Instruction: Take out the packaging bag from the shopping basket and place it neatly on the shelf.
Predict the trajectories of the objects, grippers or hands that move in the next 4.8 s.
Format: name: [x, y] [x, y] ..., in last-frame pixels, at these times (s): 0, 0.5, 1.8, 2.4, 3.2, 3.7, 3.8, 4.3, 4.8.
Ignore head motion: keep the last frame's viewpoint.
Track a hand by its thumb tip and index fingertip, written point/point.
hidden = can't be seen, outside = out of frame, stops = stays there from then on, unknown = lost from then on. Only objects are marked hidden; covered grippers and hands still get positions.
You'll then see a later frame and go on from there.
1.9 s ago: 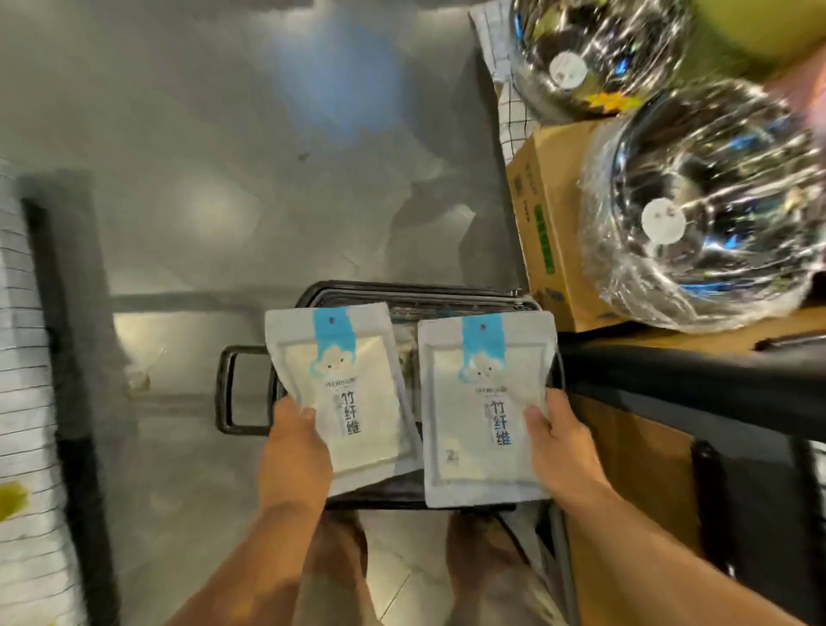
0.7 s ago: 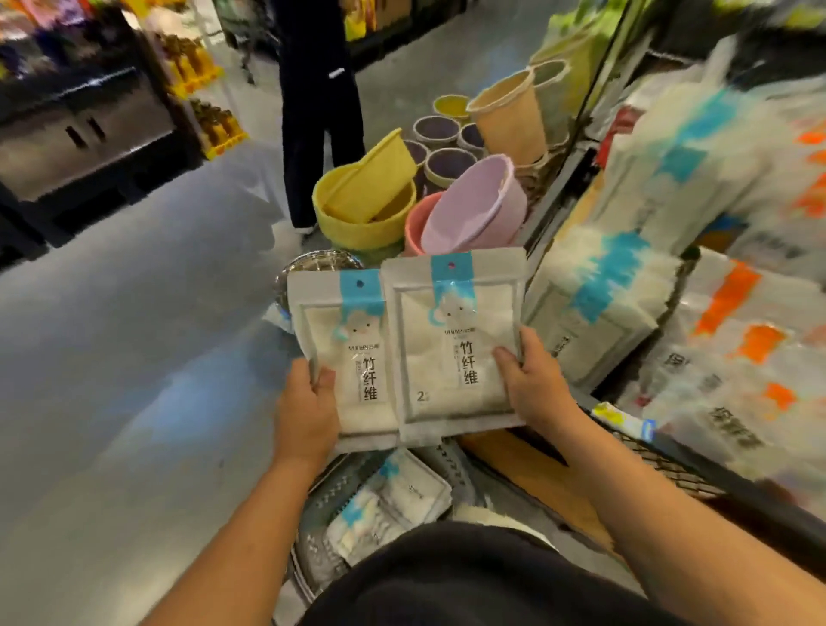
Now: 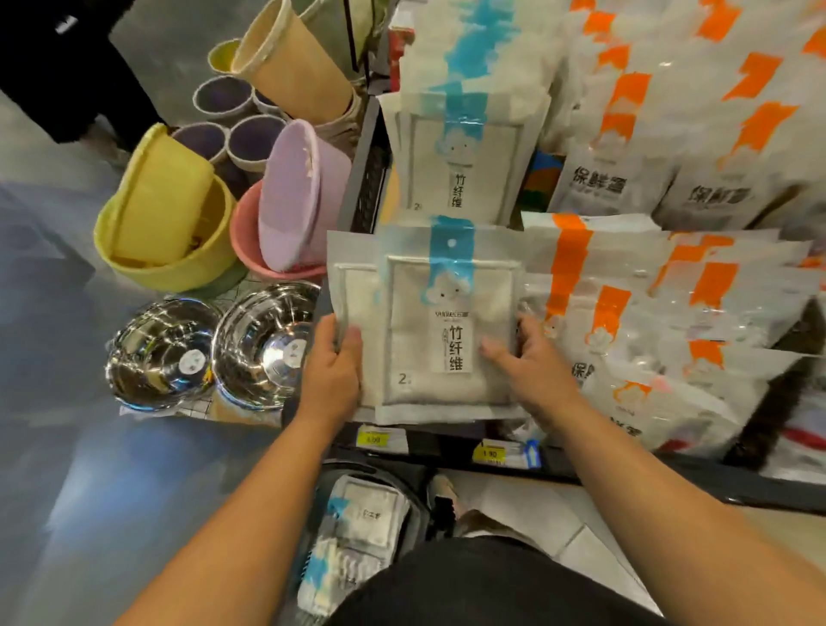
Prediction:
white cloth packet with blue stripe: [450, 323] [437, 326] [438, 357] [435, 349] [402, 365] [405, 392] stops
left hand: [359, 327]/[363, 325] [330, 349]/[306, 321] [326, 350]/[306, 323] [326, 350]/[307, 322] [316, 389]/[299, 389] outside outside outside [330, 610]/[309, 623]
right hand: [477, 342]/[490, 317] [463, 350]/[472, 328] [400, 365]/[411, 368] [389, 351]/[392, 375] [400, 372]/[407, 353] [283, 495]/[267, 441] [261, 549]/[242, 498] [307, 595]/[286, 560] [365, 535]/[352, 515]

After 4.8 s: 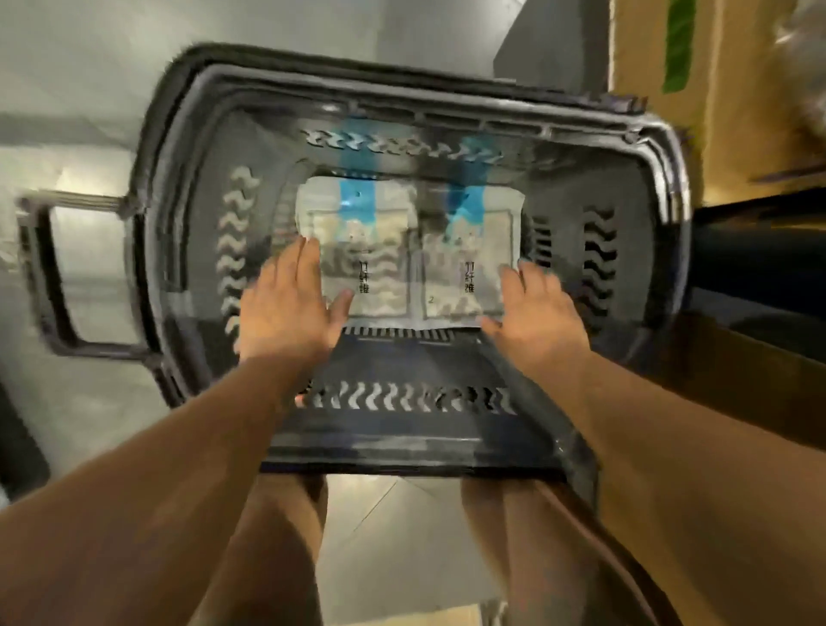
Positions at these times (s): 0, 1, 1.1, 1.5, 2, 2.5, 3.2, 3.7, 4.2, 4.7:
white cloth packet with blue stripe: [357, 252] [354, 271] [353, 279] hidden hidden hidden hidden hidden hidden hidden
white cloth packet with blue stripe: [467, 256] [495, 285] [498, 293] hidden hidden hidden hidden hidden hidden hidden
left hand: [344, 287]/[305, 243] [308, 284]/[308, 280] [301, 290]/[299, 293] unknown
right hand: [483, 313]/[504, 267] [518, 293]/[520, 290] [525, 303]/[526, 294] unknown

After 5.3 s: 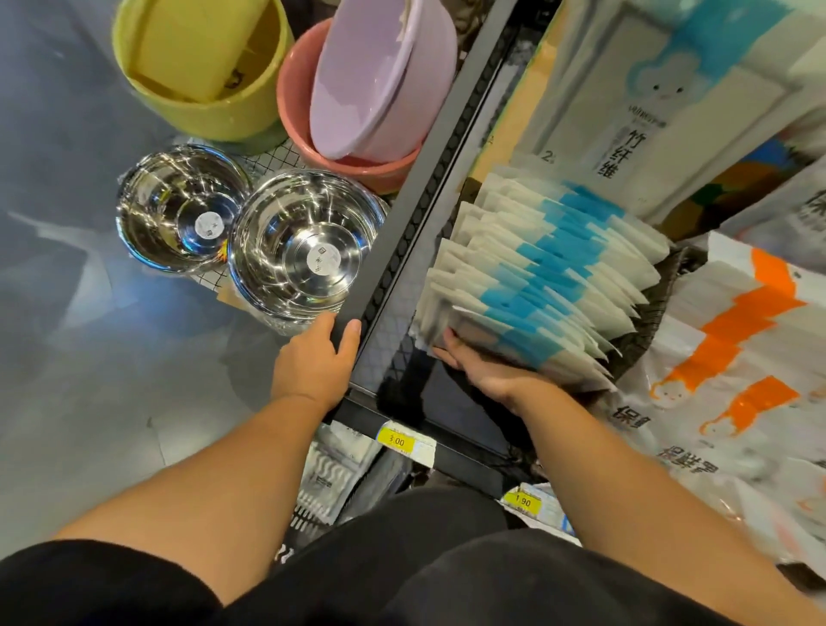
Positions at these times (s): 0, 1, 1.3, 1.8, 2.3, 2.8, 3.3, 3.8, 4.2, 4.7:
white cloth packet with blue stripe: [516, 348] [479, 374] stops
white cloth packet with blue stripe: [319, 488] [319, 488] [319, 488] [319, 488] [319, 488] [312, 479] [315, 488] [236, 555] outside outside
white cloth packet with blue stripe: [346, 445] [346, 445] [346, 445] [346, 445] [346, 445] [350, 423] [356, 439] [289, 487] [145, 606] outside
left hand: [351, 322]/[331, 343] [196, 530]/[157, 500] outside [198, 622]/[161, 619] [296, 505]/[269, 507] [322, 484]/[292, 504] [305, 501]/[299, 500] [221, 575]/[227, 572] outside outside
right hand: [442, 321]/[436, 339] [376, 451]/[399, 399] [291, 501]/[301, 442] [279, 504]/[269, 463] [343, 452]/[331, 425] [353, 439]/[357, 403] [354, 435]/[357, 427] [290, 482]/[295, 468] [169, 599]/[179, 561] outside

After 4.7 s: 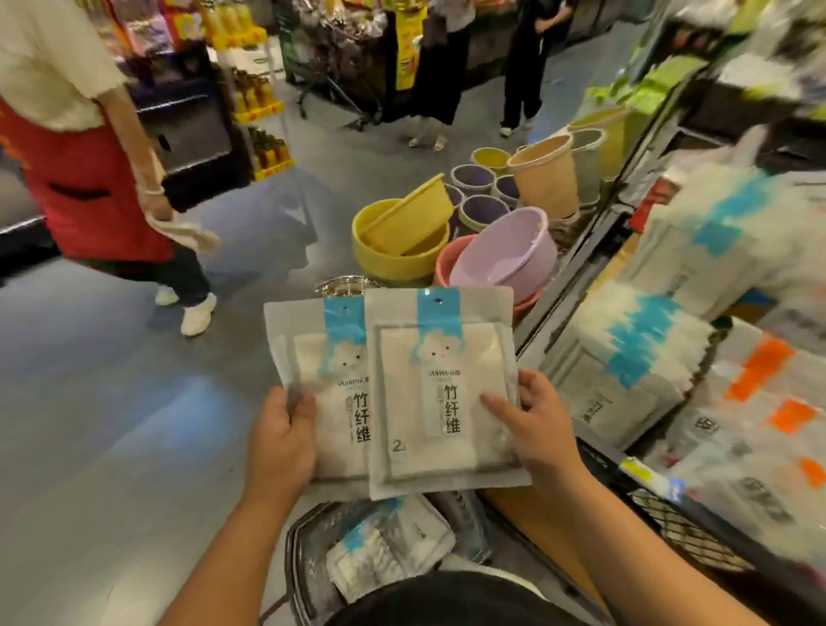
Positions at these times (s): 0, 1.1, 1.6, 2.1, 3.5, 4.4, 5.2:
white cloth packet with blue stripe: [328, 394] [563, 340] hidden hidden hidden hidden hidden
white cloth packet with blue stripe: [444, 390] [639, 355] [596, 390] [615, 375] [615, 372] [578, 396] [578, 396]
left hand: [310, 389]/[313, 393] [535, 332]/[522, 331] [526, 342]/[510, 347] [525, 343]/[506, 346] [523, 343]/[505, 347] [326, 504]/[295, 486] [352, 571]/[324, 562]
right hand: [485, 397]/[500, 380] [652, 389]/[664, 376] [616, 419]/[624, 415] [618, 407]/[607, 404] [586, 392]/[580, 409] [441, 444]/[434, 408] [421, 516]/[414, 491]

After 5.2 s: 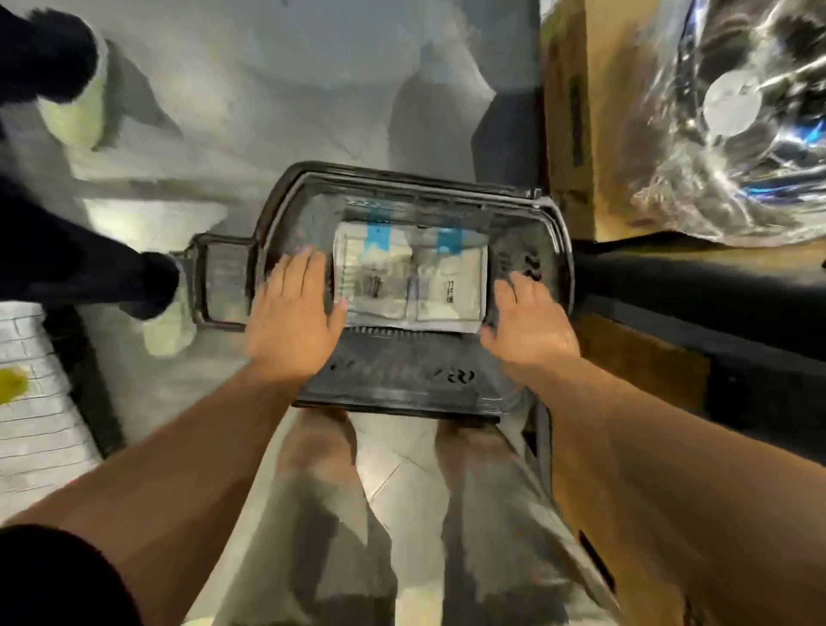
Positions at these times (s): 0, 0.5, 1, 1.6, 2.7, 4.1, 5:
white cloth packet with blue stripe: [450, 280] [450, 280] [452, 274] [457, 285] hidden hidden outside
left hand: [340, 303]/[313, 258] [367, 290]/[346, 261] [371, 294]/[328, 268] [349, 291]/[346, 295] unknown
right hand: [483, 324]/[501, 281] [446, 301]/[466, 269] [436, 297]/[481, 265] [457, 296]/[470, 280] unknown

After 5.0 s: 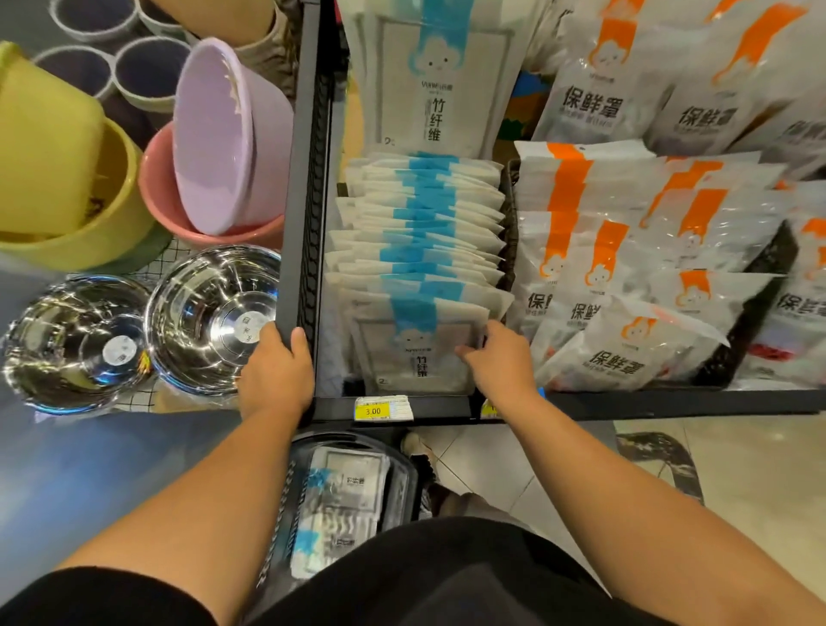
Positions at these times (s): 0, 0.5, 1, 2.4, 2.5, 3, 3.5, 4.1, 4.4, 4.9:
white cloth packet with blue stripe: [417, 348] [429, 343] [441, 298] [414, 349] stops
white cloth packet with blue stripe: [333, 542] [333, 542] [333, 542] [333, 542] [333, 542] [333, 542] [333, 542] [333, 547] [333, 559] [292, 615]
white cloth packet with blue stripe: [348, 480] [348, 480] [348, 480] [348, 480] [348, 480] [348, 480] [348, 480] [348, 470] [347, 476] [308, 556]
left hand: [296, 328]/[284, 338] [296, 329]/[284, 343] [296, 328]/[278, 322] outside outside outside [325, 571]/[302, 579] [347, 555]/[327, 585] [337, 578]/[336, 585] outside
right hand: [457, 344]/[471, 342] [383, 368]/[391, 376] [373, 298]/[371, 315] [242, 495]/[249, 443] [205, 549]/[195, 493] [254, 584]/[236, 555] [345, 504]/[331, 487] [361, 480]/[346, 446] [349, 470]/[350, 459] [311, 534]/[320, 532]

